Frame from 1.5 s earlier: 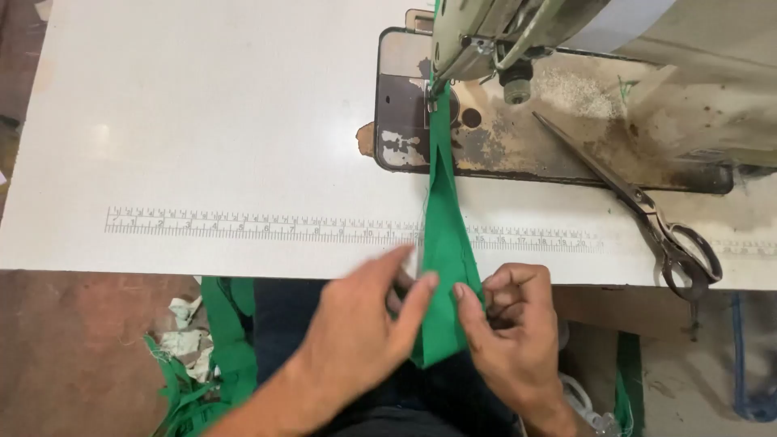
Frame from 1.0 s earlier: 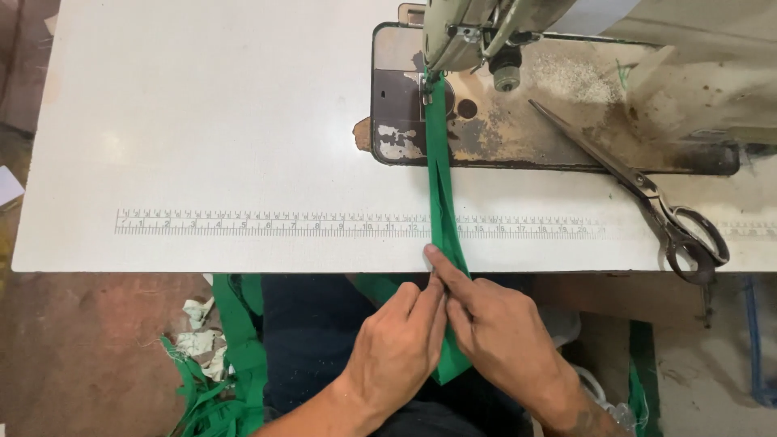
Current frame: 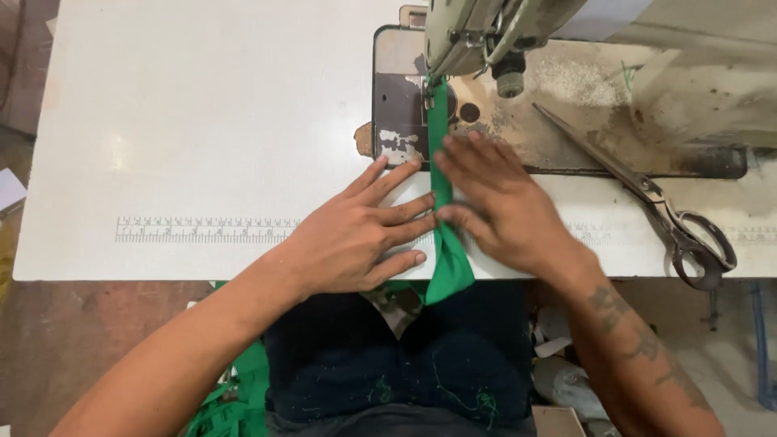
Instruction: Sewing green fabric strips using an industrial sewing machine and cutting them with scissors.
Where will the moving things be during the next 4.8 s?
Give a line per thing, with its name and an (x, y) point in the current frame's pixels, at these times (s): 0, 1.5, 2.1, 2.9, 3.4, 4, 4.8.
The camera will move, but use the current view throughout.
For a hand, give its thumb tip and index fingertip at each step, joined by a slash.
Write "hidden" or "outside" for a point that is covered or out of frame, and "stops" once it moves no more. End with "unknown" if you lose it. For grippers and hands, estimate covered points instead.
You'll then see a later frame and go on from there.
narrow folded green fabric strip: (442, 194) (459, 215) (449, 234) (447, 225) (448, 226) (452, 225) (444, 196)
left hand: (424, 262)/(442, 216) (406, 233)/(421, 174) (435, 306)/(437, 281) (434, 181)/(424, 188) (419, 139)/(407, 147) (434, 247)/(442, 214) (425, 288)/(443, 227)
right hand: (443, 216)/(436, 156) (461, 273)/(503, 238) (445, 302)/(435, 254) (445, 305)/(436, 254) (446, 304)/(436, 253) (440, 303)/(435, 252) (443, 234)/(441, 170)

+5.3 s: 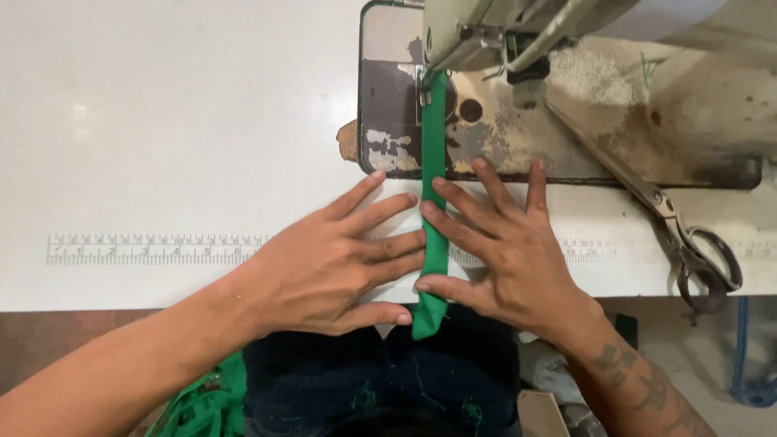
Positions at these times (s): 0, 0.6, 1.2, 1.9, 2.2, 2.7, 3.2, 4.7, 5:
narrow folded green fabric strip: (435, 200) (436, 192) (440, 262) (436, 259) (437, 259) (436, 214) (434, 187) (441, 283) (436, 267)
left hand: (412, 325)/(425, 254) (407, 243)/(428, 191) (429, 344)/(415, 307) (422, 302)/(431, 253) (411, 314)/(433, 258) (412, 328)/(429, 270) (405, 253)/(424, 210) (427, 365)/(421, 328) (426, 369)/(429, 344)
right hand: (419, 287)/(423, 204) (437, 261)/(465, 206) (442, 343)/(468, 287) (435, 356)/(425, 296) (464, 252)/(474, 202) (424, 305)/(429, 224) (429, 241)/(427, 161) (454, 391)/(481, 333) (433, 379)/(427, 320)

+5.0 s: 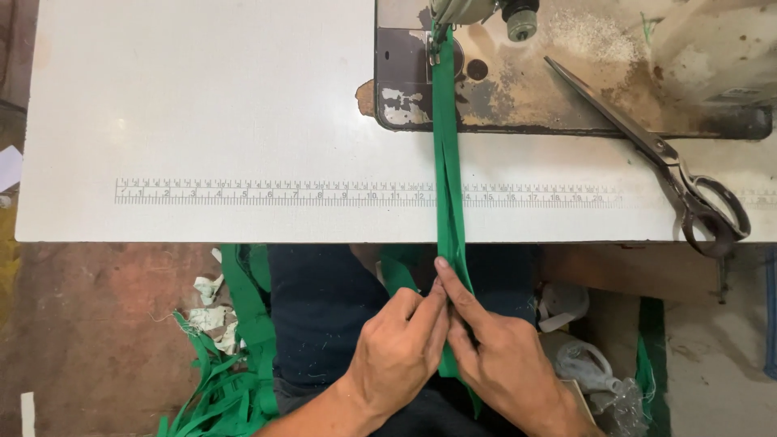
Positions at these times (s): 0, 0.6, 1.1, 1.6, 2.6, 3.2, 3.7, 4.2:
narrow folded green fabric strip: (449, 212) (448, 203) (450, 208) (449, 165) (447, 131) (451, 138) (444, 189) (452, 177)
left hand: (441, 301)/(444, 277) (431, 220)/(436, 181) (433, 252)/(447, 203) (431, 261)/(444, 205) (422, 182)/(439, 138) (421, 213)/(420, 186) (432, 267)/(428, 258) (443, 262)/(439, 238)
right hand: (449, 322)/(442, 266) (449, 321)/(443, 260) (499, 299)/(523, 238) (448, 213)/(445, 137) (441, 174)/(436, 84) (442, 247)/(452, 230) (444, 268)/(467, 247) (463, 272)/(480, 248)

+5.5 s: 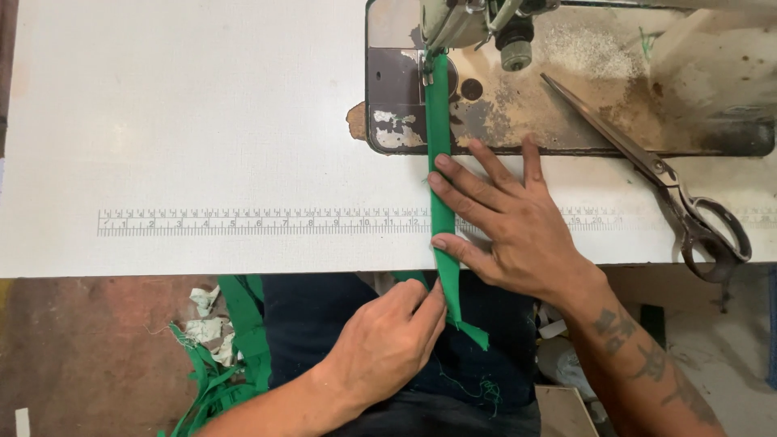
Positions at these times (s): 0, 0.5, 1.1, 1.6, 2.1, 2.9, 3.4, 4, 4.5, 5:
narrow folded green fabric strip: (441, 182) (436, 156) (433, 144) (434, 152) (435, 145) (438, 148) (435, 149) (436, 147) (440, 140) (439, 139)
wide green fabric strip: (471, 335) (455, 295) (453, 256) (444, 262) (445, 263) (456, 257) (463, 259) (463, 259) (457, 261) (445, 268)
left hand: (441, 302)/(446, 285) (416, 215)/(424, 181) (414, 211)/(428, 158) (410, 266)/(433, 221) (417, 273)/(428, 218) (412, 268)/(430, 206) (421, 287)/(437, 221) (409, 283)/(430, 214) (436, 285)/(439, 217) (432, 280)/(436, 219)
right hand: (435, 240)/(430, 176) (431, 231)/(427, 163) (448, 170)/(451, 119) (433, 237)/(451, 211) (445, 211)/(464, 219) (462, 200)/(466, 225) (470, 192)/(476, 196) (459, 223)/(449, 170) (455, 221)/(461, 215) (437, 247)/(436, 217)

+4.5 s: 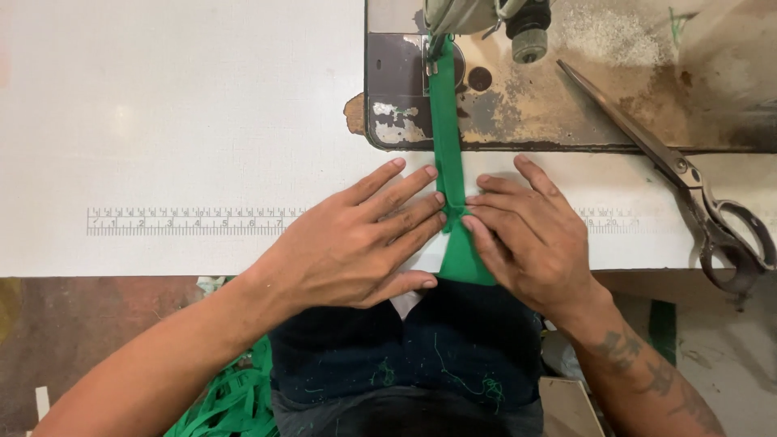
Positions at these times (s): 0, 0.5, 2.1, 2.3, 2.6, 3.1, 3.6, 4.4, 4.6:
narrow folded green fabric strip: (447, 134) (446, 133) (432, 69) (432, 39) (427, 5) outside stops
wide green fabric strip: (463, 262) (450, 269) (454, 226) (457, 223) (457, 221) (455, 191) (392, 207) (371, 224) (371, 240)
large metal tailor scissors: (684, 171) (684, 171) (684, 171) (684, 171) (684, 171) (684, 171) (675, 156) (608, 171) (613, 172)
right hand: (462, 220)/(468, 213) (443, 247)/(441, 215) (427, 184)/(427, 133) (434, 160)/(434, 110) (432, 157)/(437, 85) (551, 87)/(598, 56) (595, 122)/(603, 111) (474, 114)/(509, 113) (496, 131)/(509, 122)

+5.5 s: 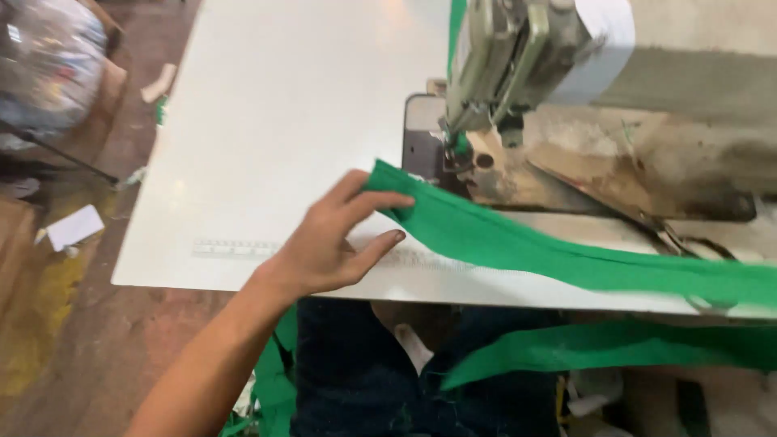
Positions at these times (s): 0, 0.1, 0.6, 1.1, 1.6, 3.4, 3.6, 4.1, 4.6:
wide green fabric strip: (583, 267) (560, 252) (452, 248) (438, 245) (424, 237) (399, 318) (442, 348) (443, 300) (449, 280)
left hand: (401, 233)/(408, 201) (395, 231)/(404, 217) (386, 232)/(390, 227) (377, 224)/(379, 201) (374, 235)/(375, 203) unknown

